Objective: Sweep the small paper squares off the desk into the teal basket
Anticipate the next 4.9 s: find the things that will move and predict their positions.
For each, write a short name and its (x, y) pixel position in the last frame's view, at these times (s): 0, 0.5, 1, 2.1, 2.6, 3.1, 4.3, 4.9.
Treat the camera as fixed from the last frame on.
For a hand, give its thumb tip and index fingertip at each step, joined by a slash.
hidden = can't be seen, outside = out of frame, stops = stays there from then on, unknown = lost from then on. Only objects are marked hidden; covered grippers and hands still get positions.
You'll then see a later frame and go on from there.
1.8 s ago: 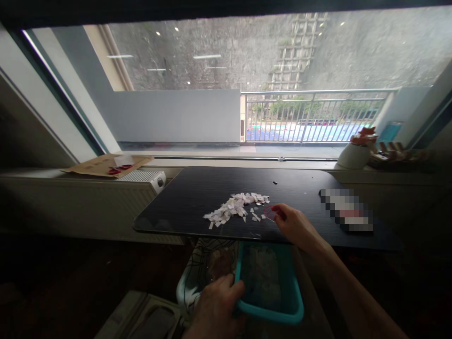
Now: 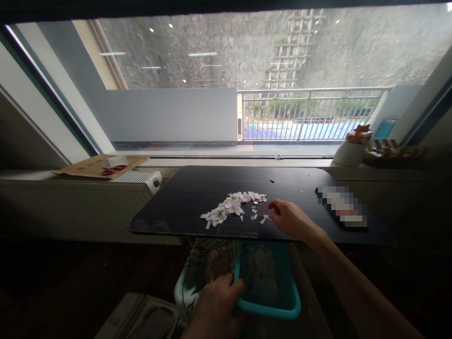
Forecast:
clear pink protractor: (267, 212) (264, 211) (257, 215) (251, 215) (259, 223) (250, 232) (279, 234) (279, 241)
right hand: (272, 212)/(265, 210) (274, 213)/(266, 209) (264, 217)/(257, 214) (260, 217)/(253, 213) (267, 224)/(259, 220) (262, 235)/(254, 230) (287, 233)/(279, 230) (290, 242)/(279, 241)

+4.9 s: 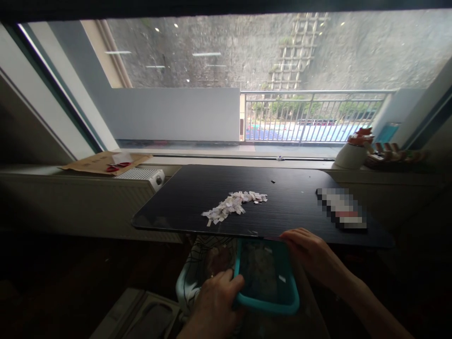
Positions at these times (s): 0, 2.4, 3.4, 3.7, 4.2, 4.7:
teal plastic basket: (266, 276) hidden (287, 277) (284, 278) (285, 279) (280, 284)
clear pink protractor: (278, 239) (267, 212) (265, 214) (263, 212) (256, 218) (251, 223)
right hand: (289, 241)/(279, 240) (273, 213)/(270, 205) (272, 217)/(268, 208) (269, 217)/(264, 207) (266, 220)/(261, 211) (261, 224)/(255, 215)

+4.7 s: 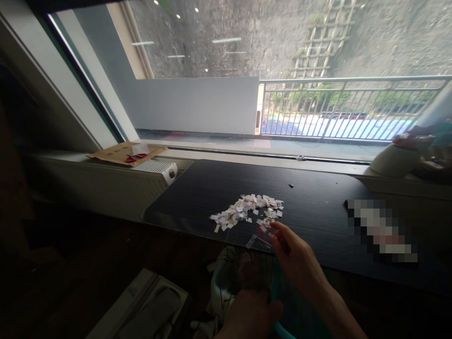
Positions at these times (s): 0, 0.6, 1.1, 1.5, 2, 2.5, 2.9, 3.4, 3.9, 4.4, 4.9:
teal plastic basket: (293, 307) (298, 301) (300, 302) (301, 304) (303, 308) (303, 311) (299, 313) (303, 305) stops
clear pink protractor: (264, 234) (275, 232) (283, 226) (284, 227) (279, 232) (270, 239) (266, 246) (284, 221) (293, 231) (284, 228) (286, 224)
left hand: (275, 332)/(273, 316) (275, 338)/(271, 317) outside/(270, 315) outside/(269, 315) (269, 338)/(270, 317) outside/(275, 318) outside/(270, 318) stops
right hand: (276, 239)/(270, 226) (285, 233)/(279, 221) (288, 228)/(282, 216) (293, 231)/(285, 218) (292, 235)/(283, 222) (283, 240)/(274, 227) (282, 248)/(273, 236) (295, 226)/(288, 214) (304, 234)/(294, 222) (296, 231)/(286, 219) (296, 227)/(288, 216)

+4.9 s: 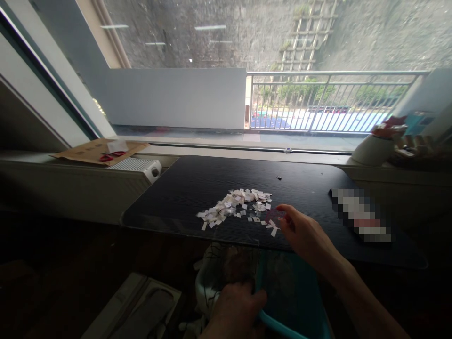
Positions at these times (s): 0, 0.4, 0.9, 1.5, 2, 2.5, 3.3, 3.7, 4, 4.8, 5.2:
clear pink protractor: (273, 217) (276, 215) (265, 215) (266, 219) (265, 217) (257, 225) (265, 216) (267, 213) (262, 221) (273, 214) (282, 218)
right hand: (282, 219)/(275, 208) (282, 218)/(276, 207) (276, 217)/(269, 207) (277, 223)/(268, 212) (275, 219)/(268, 209) (267, 224)/(261, 214) (272, 217)/(264, 207) (275, 215)/(268, 206) (270, 221)/(262, 213) (281, 218)/(276, 207) (291, 222)/(285, 211)

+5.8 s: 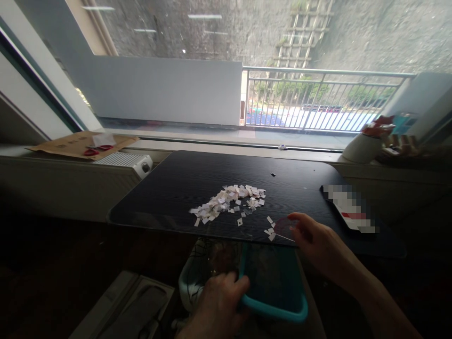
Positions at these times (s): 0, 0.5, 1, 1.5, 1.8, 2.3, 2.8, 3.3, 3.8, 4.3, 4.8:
clear pink protractor: (285, 228) (289, 217) (288, 226) (281, 228) (275, 242) (254, 221) (250, 216) (248, 219) (270, 220) (256, 221) (288, 220)
left hand: (240, 308)/(243, 299) (241, 308)/(244, 298) (239, 306)/(243, 297) (236, 306)/(239, 301) (246, 309)/(244, 302) (246, 316)/(246, 302) (246, 319)/(248, 303) (246, 319)/(246, 302) (247, 317)/(247, 302) stops
right hand: (295, 228)/(288, 217) (299, 220)/(292, 209) (297, 228)/(288, 223) (296, 238)/(287, 234) (290, 247)/(280, 242) (265, 224)/(257, 221) (257, 216)/(251, 207) (256, 219)/(251, 211) (274, 221)/(268, 211) (268, 221)/(261, 211) (296, 222)/(289, 210)

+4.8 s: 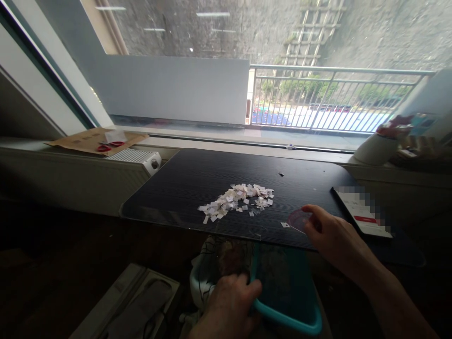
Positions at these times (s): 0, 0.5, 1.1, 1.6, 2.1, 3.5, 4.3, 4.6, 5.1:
teal plastic basket: (285, 286) (285, 287) (285, 287) (285, 287) (285, 286) (279, 294) (284, 287) stops
clear pink protractor: (298, 220) (271, 212) (294, 218) (302, 223) (294, 227) (251, 238) (264, 221) (259, 216) (264, 213)
right hand: (307, 223)/(299, 211) (278, 215)/(272, 204) (306, 220)/(299, 210) (312, 227)/(306, 214) (304, 230)/(297, 216) (266, 239)/(253, 229) (275, 221)/(266, 211) (271, 217)/(262, 206) (272, 217)/(264, 208)

